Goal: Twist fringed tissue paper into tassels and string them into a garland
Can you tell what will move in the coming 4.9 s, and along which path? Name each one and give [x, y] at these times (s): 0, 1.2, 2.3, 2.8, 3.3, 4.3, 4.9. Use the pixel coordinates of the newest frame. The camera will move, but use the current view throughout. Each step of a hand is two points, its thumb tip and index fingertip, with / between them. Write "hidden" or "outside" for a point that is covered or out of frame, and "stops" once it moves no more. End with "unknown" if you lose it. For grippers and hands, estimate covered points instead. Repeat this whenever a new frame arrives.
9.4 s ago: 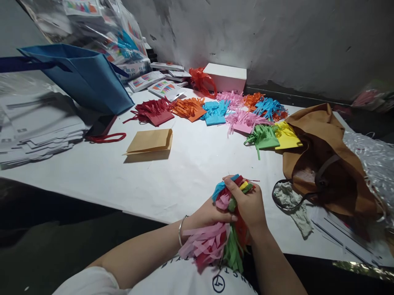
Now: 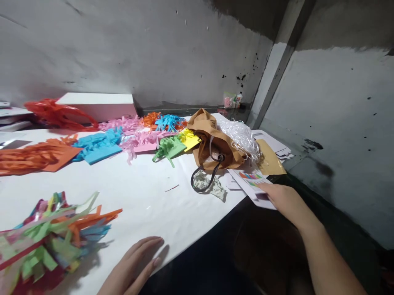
white printed tassel bunting package: [254, 187] outside outside [117, 291] [162, 277] outside outside
right hand: [268, 193]/[257, 188] [164, 234]/[151, 227] [159, 245]/[143, 239] [245, 218]/[247, 223] [197, 273]/[199, 251] outside [203, 239]/[203, 241]

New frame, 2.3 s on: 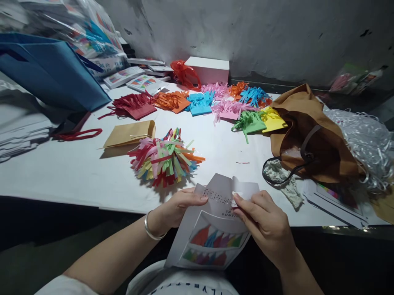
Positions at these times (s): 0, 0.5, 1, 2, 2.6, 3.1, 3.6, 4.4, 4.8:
white printed tassel bunting package: [211, 225] [207, 218] [243, 239] [144, 260] [178, 234] [187, 236] [190, 217] [205, 244] [203, 223]
left hand: [208, 201]/[219, 201] [200, 185]/[205, 180] [206, 205]/[212, 186] [147, 223]/[158, 206] [175, 206]/[182, 199] [188, 214]/[191, 218] [174, 217]/[181, 218] [203, 266]/[206, 224] [187, 230]/[185, 212]
right hand: [240, 208]/[233, 194] [322, 245]/[319, 250] [268, 262]/[272, 241] [196, 208]/[183, 197] [280, 234]/[279, 236] [241, 243]/[247, 224] [201, 233]/[203, 220] [203, 278]/[191, 265] [206, 258]/[218, 207]

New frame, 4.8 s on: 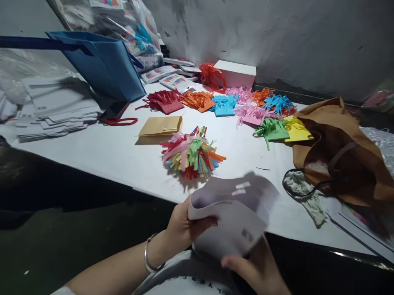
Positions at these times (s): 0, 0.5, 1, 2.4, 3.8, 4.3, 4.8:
white printed tassel bunting package: [229, 217] [230, 220] [237, 219] [229, 226] [232, 226] [230, 226] [235, 233]
left hand: [215, 220]/[213, 204] [210, 212]/[208, 193] [211, 211]/[217, 204] unknown
right hand: [232, 250]/[242, 206] [236, 227]/[233, 228] [242, 222]/[244, 220] [261, 231]/[268, 242] [261, 227]/[268, 223] unknown

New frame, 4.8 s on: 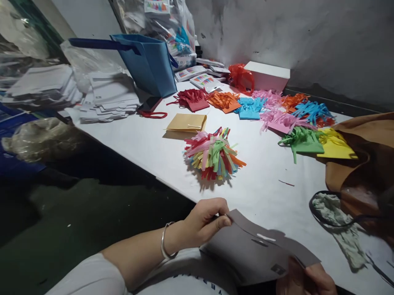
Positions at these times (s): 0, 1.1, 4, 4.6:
white printed tassel bunting package: [254, 250] [251, 236] hidden [184, 220]
folded brown kraft paper: [187, 123] [187, 123] [173, 111] [226, 202]
left hand: [232, 222]/[226, 230] [252, 209]/[260, 194] unknown
right hand: [289, 260]/[298, 262] [264, 219]/[273, 227] [184, 101]/[190, 103] [253, 190]/[249, 187]

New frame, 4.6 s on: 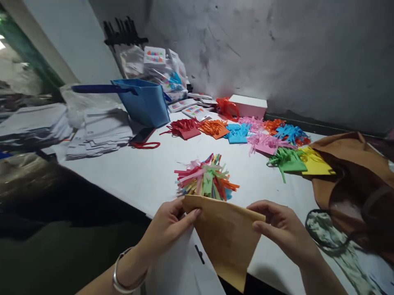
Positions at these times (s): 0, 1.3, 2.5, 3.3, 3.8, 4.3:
white printed tassel bunting package: [182, 266] [208, 277] [142, 221] [226, 268] [230, 266] [231, 267]
folded brown kraft paper: [225, 236] [244, 252] [166, 162] stops
left hand: [200, 211]/[194, 219] [226, 222]/[224, 230] [150, 153]/[143, 148] [234, 223]/[219, 232] [237, 230]/[232, 236] [236, 229]/[230, 236]
right hand: [248, 220]/[245, 216] [265, 228]/[258, 219] [238, 239]/[257, 205] [261, 256]/[260, 261] [252, 241]/[248, 234] [251, 231]/[256, 219]

